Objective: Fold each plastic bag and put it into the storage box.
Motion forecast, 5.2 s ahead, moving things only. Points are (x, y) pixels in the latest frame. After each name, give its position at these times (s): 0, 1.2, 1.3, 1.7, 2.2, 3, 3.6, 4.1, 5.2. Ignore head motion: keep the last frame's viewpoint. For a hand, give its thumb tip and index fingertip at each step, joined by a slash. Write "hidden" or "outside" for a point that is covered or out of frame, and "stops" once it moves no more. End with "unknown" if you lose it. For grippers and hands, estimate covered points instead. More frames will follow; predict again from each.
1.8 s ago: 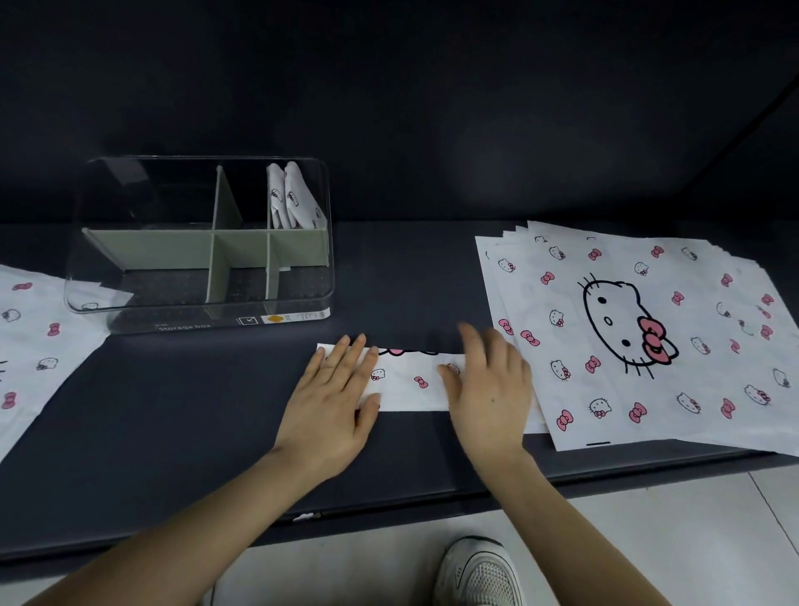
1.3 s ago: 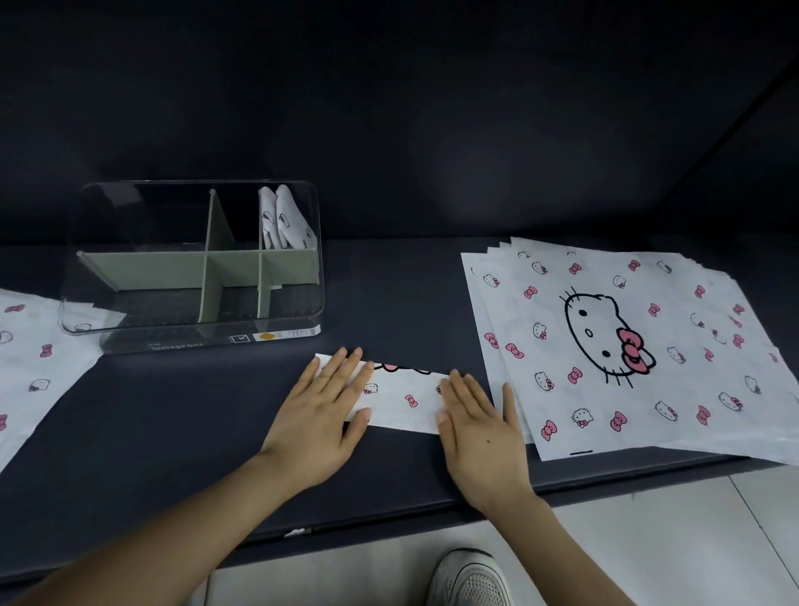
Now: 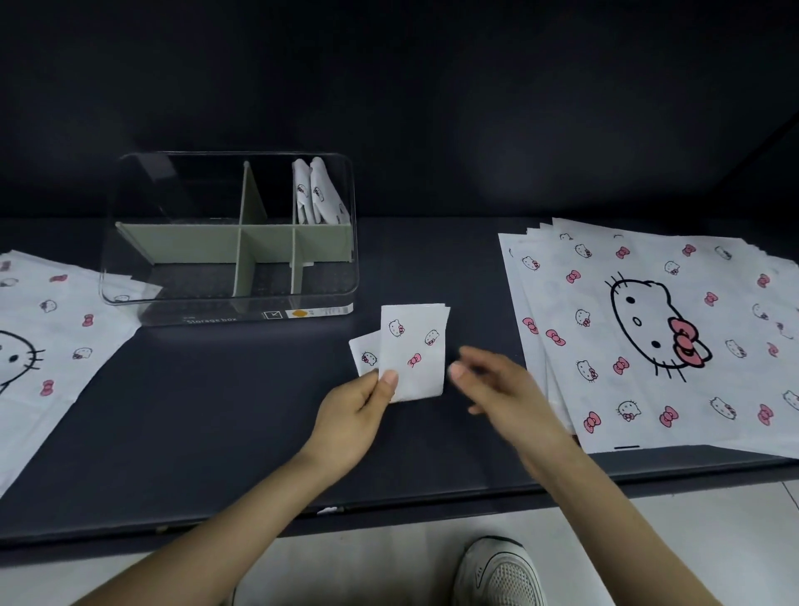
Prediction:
white Hello Kitty plastic bag: (409, 354) (387, 384) (387, 384) (395, 376) (400, 373) (375, 344) (365, 177) (318, 187) (328, 192)
left hand: (392, 374)/(381, 411) (378, 413)/(380, 365) (377, 413)/(386, 368) (397, 413)/(387, 369) (405, 411)/(388, 367) (342, 305)/(346, 308) (295, 219)/(295, 208) (290, 232)/(294, 203) outside/(12, 380)
right hand: (451, 364)/(450, 356) (412, 370)/(420, 378) (413, 370)/(421, 381) (415, 390)/(435, 366) (436, 382)/(438, 373) (392, 334)/(388, 319) (375, 152)/(375, 144) (316, 168)/(327, 179) (277, 377)/(289, 362)

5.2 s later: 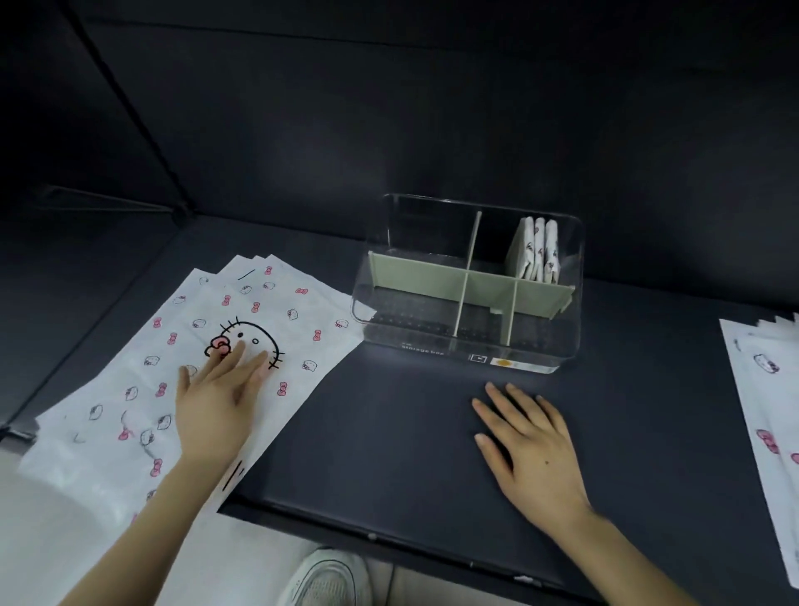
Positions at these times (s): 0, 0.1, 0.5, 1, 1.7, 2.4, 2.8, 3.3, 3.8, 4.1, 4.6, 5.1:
white Hello Kitty plastic bag: (243, 354) (244, 353) (240, 367) (502, 390) (639, 482) (682, 466) (667, 465) (645, 475) (639, 469) (620, 467) (609, 453) (610, 455)
left hand: (264, 366)/(264, 361) (268, 383)/(250, 364) (229, 372)/(233, 369) (475, 408)/(484, 381) outside/(669, 513) (627, 481)/(664, 499) (598, 432)/(610, 434) (606, 502)/(580, 429) (573, 484)/(578, 446) (538, 493)/(558, 434) (566, 489)/(575, 478) (583, 490)/(584, 449)
right hand: (482, 423)/(478, 405) (482, 422)/(478, 404) (482, 427)/(479, 405) (743, 307)/(684, 287) (798, 530)/(782, 504) outside (784, 490)/outside (725, 487)/(783, 541) (727, 483)/(774, 538) (711, 470)/(757, 527) (695, 461)/(734, 493) (703, 471)/(741, 496)

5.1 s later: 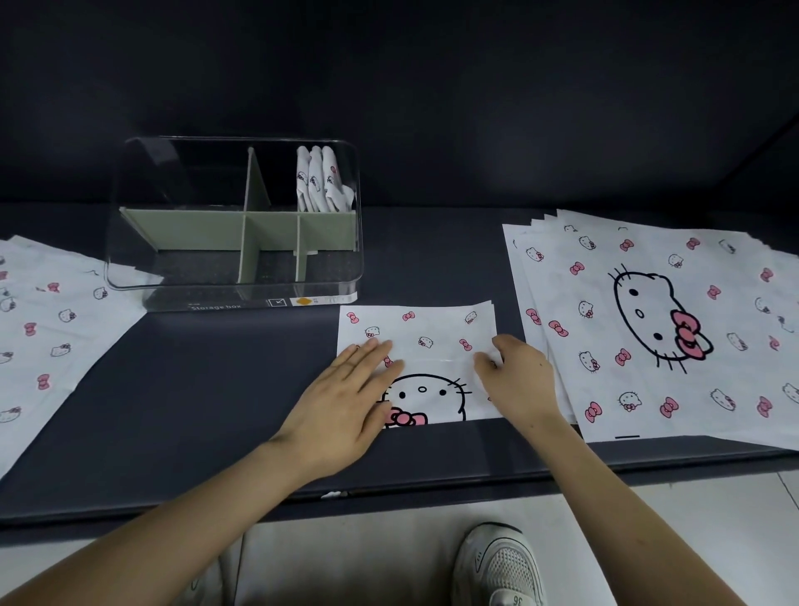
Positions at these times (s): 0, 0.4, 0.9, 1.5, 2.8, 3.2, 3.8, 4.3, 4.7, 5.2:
white Hello Kitty plastic bag: (419, 364) (418, 365) (419, 365) (422, 370) (423, 359) (423, 357) (427, 361) (424, 381) (408, 380) (411, 360)
left hand: (388, 400)/(394, 364) (404, 405)/(397, 357) (404, 403)/(401, 354) (359, 377)/(354, 387) (397, 368)/(393, 333) (397, 367)/(383, 330) (402, 369)/(391, 328) (393, 377)/(408, 332) (438, 439)/(443, 375) (402, 368)/(418, 388)
right hand: (487, 355)/(505, 365) (432, 386)/(457, 345) (476, 417)/(480, 403) (477, 391)/(484, 390) (484, 345)/(492, 362) (489, 331)/(497, 345) (476, 366)/(478, 351) (464, 382)/(476, 384) (462, 407)/(457, 401) (454, 364)/(452, 356)

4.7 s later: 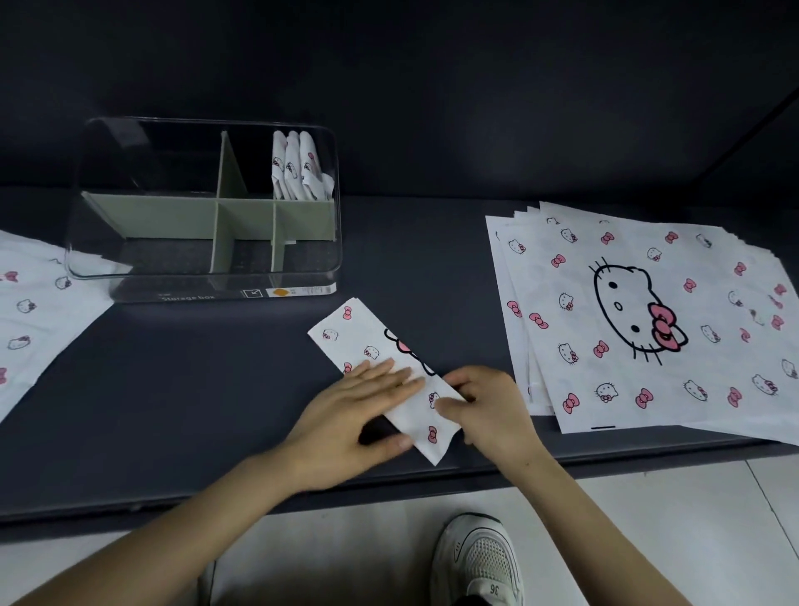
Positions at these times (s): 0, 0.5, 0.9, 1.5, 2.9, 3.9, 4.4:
white Hello Kitty plastic bag: (387, 372) (391, 352) (383, 353) (379, 363) (354, 310) (312, 135) (309, 152)
left hand: (416, 431)/(422, 367) (381, 360)/(398, 380) (370, 360)/(385, 349) (362, 384)/(372, 340) (319, 274)/(325, 278) (287, 190)/(295, 176) (277, 188)/(286, 169)
right hand: (442, 399)/(437, 393) (433, 356)/(431, 348) (414, 357)/(416, 371) (410, 356)/(411, 370) (381, 301)/(377, 285) (319, 92)/(326, 108) (310, 135)/(306, 149)

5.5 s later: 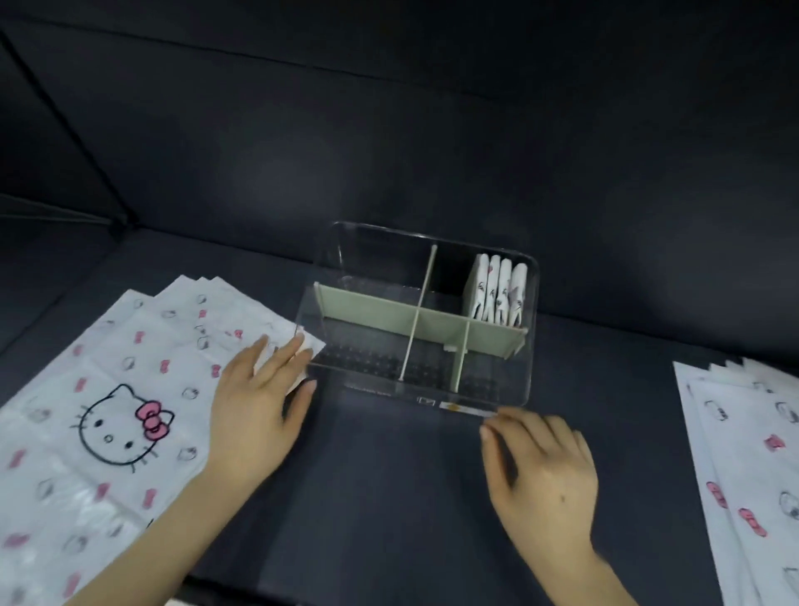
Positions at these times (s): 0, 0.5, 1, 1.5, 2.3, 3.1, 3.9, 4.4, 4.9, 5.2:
white Hello Kitty plastic bag: (122, 427) (125, 425) (407, 505) (574, 531) outside (601, 537) (605, 534) (616, 534) (634, 561) (636, 562)
left hand: (305, 374)/(303, 354) (233, 401)/(230, 390) (457, 555)/(478, 501) outside/(580, 561) outside (522, 470)/(529, 428) (564, 550)/(566, 506) (575, 548)/(574, 497) (586, 579)/(594, 522) (589, 570)/(580, 511)
right hand: (494, 422)/(492, 424) (496, 477)/(506, 451) (666, 504)/(615, 428) (669, 561)/(668, 510) outside (655, 520)/(658, 521) (680, 548)/(681, 540) (697, 545)/(692, 539) (710, 565)/(713, 586) (713, 565)/(720, 586)

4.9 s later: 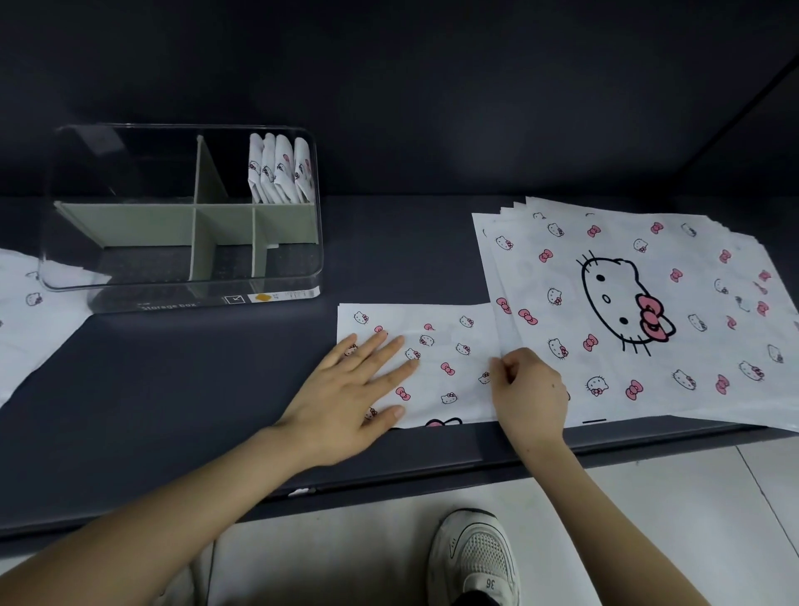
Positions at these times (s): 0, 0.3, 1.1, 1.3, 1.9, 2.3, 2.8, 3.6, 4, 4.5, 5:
white Hello Kitty plastic bag: (418, 365) (418, 365) (421, 365) (419, 365) (419, 356) (417, 341) (416, 339) (417, 337) (418, 337) (420, 342) (420, 355)
left hand: (400, 398)/(410, 357) (399, 390)/(399, 353) (403, 404)/(397, 351) (403, 404)/(398, 351) (371, 374)/(377, 370) (357, 328)/(326, 367) (343, 323)/(328, 309) (399, 345)/(387, 309) (399, 347)/(387, 311) (396, 344)/(404, 304) (396, 351)/(412, 343)
right hand: (499, 357)/(502, 371) (501, 356)/(506, 369) (504, 403)/(525, 362) (476, 416)/(477, 407) (487, 378)/(487, 388) (485, 331)/(495, 352) (480, 323)/(502, 343) (483, 316)/(492, 305) (439, 349)/(446, 324) (464, 345)/(470, 328) (469, 379)/(465, 348)

